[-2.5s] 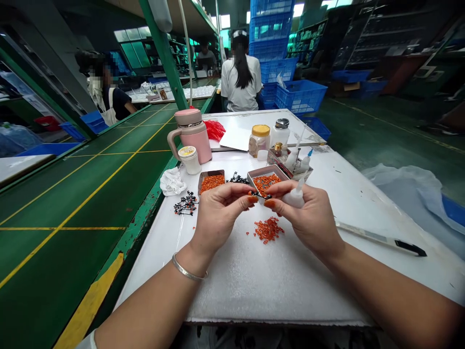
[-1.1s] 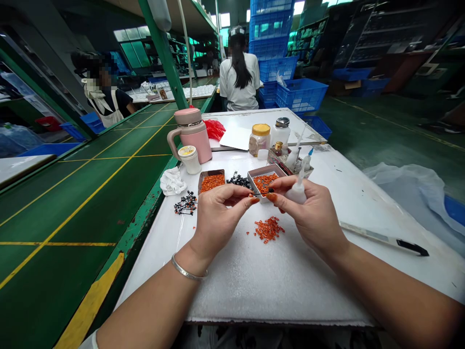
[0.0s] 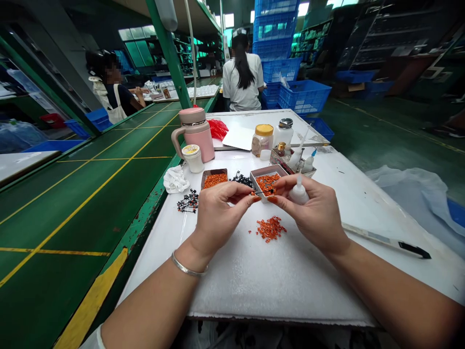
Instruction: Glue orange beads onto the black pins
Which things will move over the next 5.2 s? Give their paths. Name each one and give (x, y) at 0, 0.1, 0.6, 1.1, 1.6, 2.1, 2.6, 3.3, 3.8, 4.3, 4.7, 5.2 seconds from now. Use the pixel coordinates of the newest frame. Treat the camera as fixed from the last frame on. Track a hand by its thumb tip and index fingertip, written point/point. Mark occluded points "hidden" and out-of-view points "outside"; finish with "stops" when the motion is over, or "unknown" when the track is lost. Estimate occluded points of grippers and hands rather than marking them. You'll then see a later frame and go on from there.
white glue squeeze bottle: (299, 192) (297, 190) (299, 188) (299, 187) (297, 189) (296, 190) (294, 194) (292, 194) (292, 192) (311, 177) (319, 203) (307, 208)
black pin with orange beads: (262, 196) (242, 184) (186, 196) hidden hidden hidden hidden hidden hidden hidden hidden hidden
small orange bead: (249, 232) (249, 232) (249, 232) (249, 232) (249, 232) (257, 227) (255, 207) (262, 214) (272, 222) (231, 202) (224, 250) (237, 229)
left hand: (258, 195)/(252, 192) (240, 185)/(235, 183) (184, 194)/(186, 194) (223, 210)/(224, 211) (245, 227)/(247, 226) (255, 225)/(258, 226) (257, 206)/(253, 203) (247, 213)/(263, 189) (248, 220)/(289, 213) (229, 204)/(232, 206) (225, 246)/(221, 247) (243, 226)/(229, 221)
right hand: (269, 196)/(274, 188) (269, 195)/(274, 184) (272, 194)/(275, 186) (273, 193)/(275, 185) (273, 194)/(273, 189) (273, 193)/(273, 190) (274, 195)/(273, 193) (276, 193)/(273, 194) (277, 193)/(275, 193) (314, 162)/(306, 183) (312, 199)/(314, 206) (337, 216)/(343, 203)

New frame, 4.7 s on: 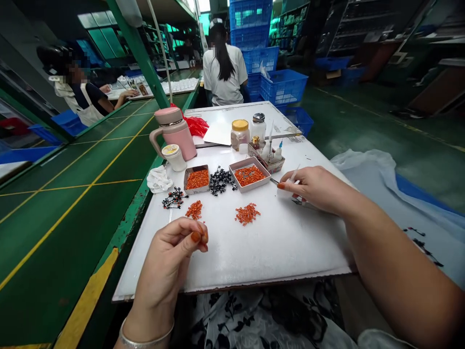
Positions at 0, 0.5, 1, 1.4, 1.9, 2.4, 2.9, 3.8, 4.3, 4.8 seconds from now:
white glue squeeze bottle: (286, 188) (278, 195) stops
black and silver utility knife: (331, 211) (324, 210) (316, 210) (227, 188) (223, 175) (227, 180) (223, 181) (224, 193) (225, 199) (223, 200)
small orange bead: (201, 236) (209, 216) (212, 197) (207, 199) (206, 184) (210, 184) (204, 188) (196, 183) stops
left hand: (200, 232)/(199, 234) (212, 214)/(204, 212) (213, 193)/(211, 192) (208, 194)/(205, 196) (205, 179)/(203, 181) (209, 182)/(209, 183) (206, 183)/(207, 189) (193, 180)/(187, 180) (196, 182)/(188, 182) (195, 184)/(187, 183)
right hand: (278, 186)/(282, 191) (300, 197)/(306, 187) (305, 211)/(299, 203) (215, 199)/(220, 204) (211, 184)/(211, 191) (209, 182)/(216, 195) (205, 188)/(212, 198) (214, 192)/(223, 206) (214, 196)/(221, 208) (210, 200)/(221, 212)

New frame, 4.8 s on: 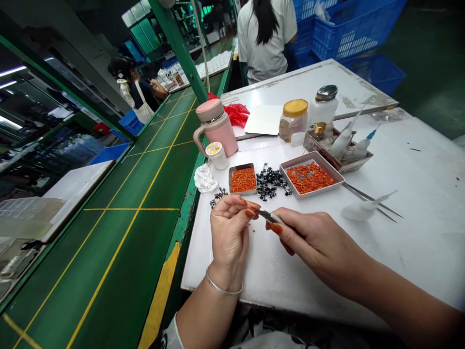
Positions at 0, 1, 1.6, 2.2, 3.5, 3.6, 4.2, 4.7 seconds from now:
right hand: (273, 226)/(286, 240) (267, 229)/(279, 252) (271, 227)/(281, 242) (266, 229)/(282, 249) (268, 227)/(279, 245) (271, 226)/(281, 242) (277, 224)/(289, 236) (279, 223)/(288, 234)

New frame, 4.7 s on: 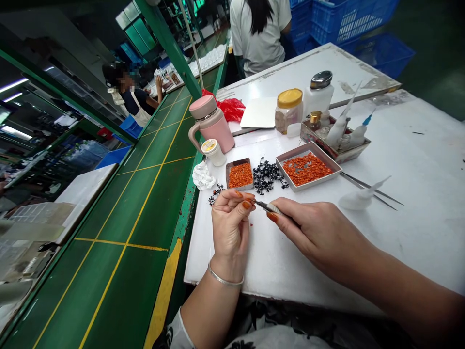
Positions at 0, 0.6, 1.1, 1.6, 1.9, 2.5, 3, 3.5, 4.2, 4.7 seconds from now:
black and silver utility knife: (292, 221) (294, 221) (295, 224) (296, 232) (296, 237) (294, 223) (294, 225) (296, 229) (299, 245) (294, 227)
right hand: (273, 215)/(283, 226) (274, 216)/(287, 227) (272, 218)/(292, 236) (269, 220)/(283, 245) (268, 217)/(279, 241) (274, 216)/(287, 229) (274, 216)/(286, 226) (272, 221)/(294, 242) (266, 219)/(266, 238) (275, 219)/(286, 228)

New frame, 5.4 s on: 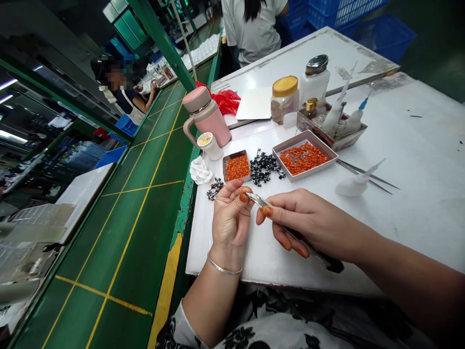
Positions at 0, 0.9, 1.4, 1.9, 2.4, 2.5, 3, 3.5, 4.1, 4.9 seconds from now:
black and silver utility knife: (294, 233) (289, 215) (289, 216) (291, 225) (290, 235) (292, 237) (289, 218) (286, 209) (294, 211) (291, 207)
small orange bead: (246, 195) (244, 191) (248, 191) (247, 195) (245, 193) (244, 193) (240, 186) (239, 188) (268, 203) (265, 201)
left hand: (248, 193)/(238, 182) (245, 189)/(237, 179) (249, 189)/(241, 180) (248, 194)/(239, 181) (247, 194)/(237, 179) (247, 193)/(236, 180) (242, 189)/(235, 181) (241, 187)/(235, 181) (266, 211)/(259, 187) (264, 207)/(262, 194)
right hand: (260, 210)/(261, 228) (267, 206)/(278, 219) (270, 205)/(279, 213) (263, 210)/(272, 232) (260, 208)/(257, 227) (261, 206)/(256, 225) (264, 198)/(263, 214) (264, 199)/(278, 217) (266, 200)/(272, 208) (265, 200)/(267, 204)

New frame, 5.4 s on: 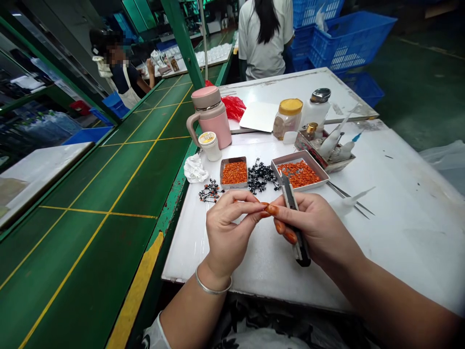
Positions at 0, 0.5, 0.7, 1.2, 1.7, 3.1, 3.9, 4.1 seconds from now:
black and silver utility knife: (294, 217) (296, 210) (293, 209) (293, 207) (292, 208) (286, 210) (284, 224) (282, 225)
small orange bead: (267, 209) (264, 205) (268, 208) (265, 204) (265, 206) (251, 200) (248, 201) (243, 200)
left hand: (264, 214)/(267, 207) (261, 206)/(260, 204) (268, 212)/(264, 207) (263, 204)/(264, 201) (266, 209)/(264, 204) (250, 201)/(244, 198) (245, 197)/(241, 196) (244, 199)/(237, 195)
right hand: (268, 207)/(270, 216) (280, 197)/(271, 207) (270, 206)/(266, 196) (271, 204)/(268, 201) (270, 208)/(267, 203) (271, 206)/(277, 221) (266, 216)/(278, 236) (264, 214)/(272, 236)

